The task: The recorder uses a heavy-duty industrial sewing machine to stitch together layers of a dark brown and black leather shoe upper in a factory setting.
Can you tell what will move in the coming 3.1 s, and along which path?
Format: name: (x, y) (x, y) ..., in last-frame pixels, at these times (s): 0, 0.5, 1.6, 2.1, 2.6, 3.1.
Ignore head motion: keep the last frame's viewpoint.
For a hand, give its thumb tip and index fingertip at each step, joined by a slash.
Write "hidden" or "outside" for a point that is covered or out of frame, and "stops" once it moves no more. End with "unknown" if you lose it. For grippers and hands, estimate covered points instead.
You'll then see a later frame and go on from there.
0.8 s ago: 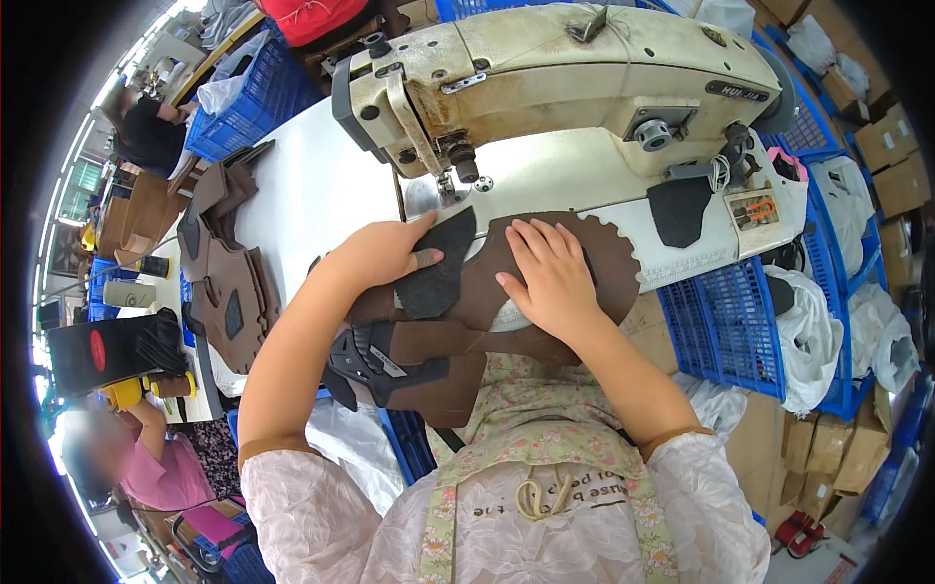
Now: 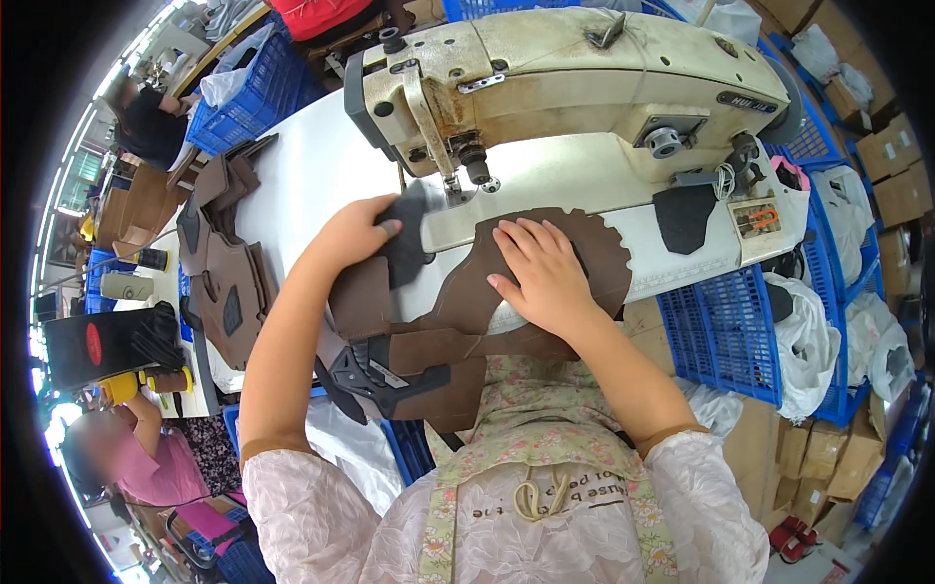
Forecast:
black leather patch: (405, 234) (342, 244) (445, 268) (447, 257) stops
left hand: (399, 230)/(401, 203) (333, 216)/(342, 197) (442, 290)/(452, 252) (439, 277)/(452, 248) stops

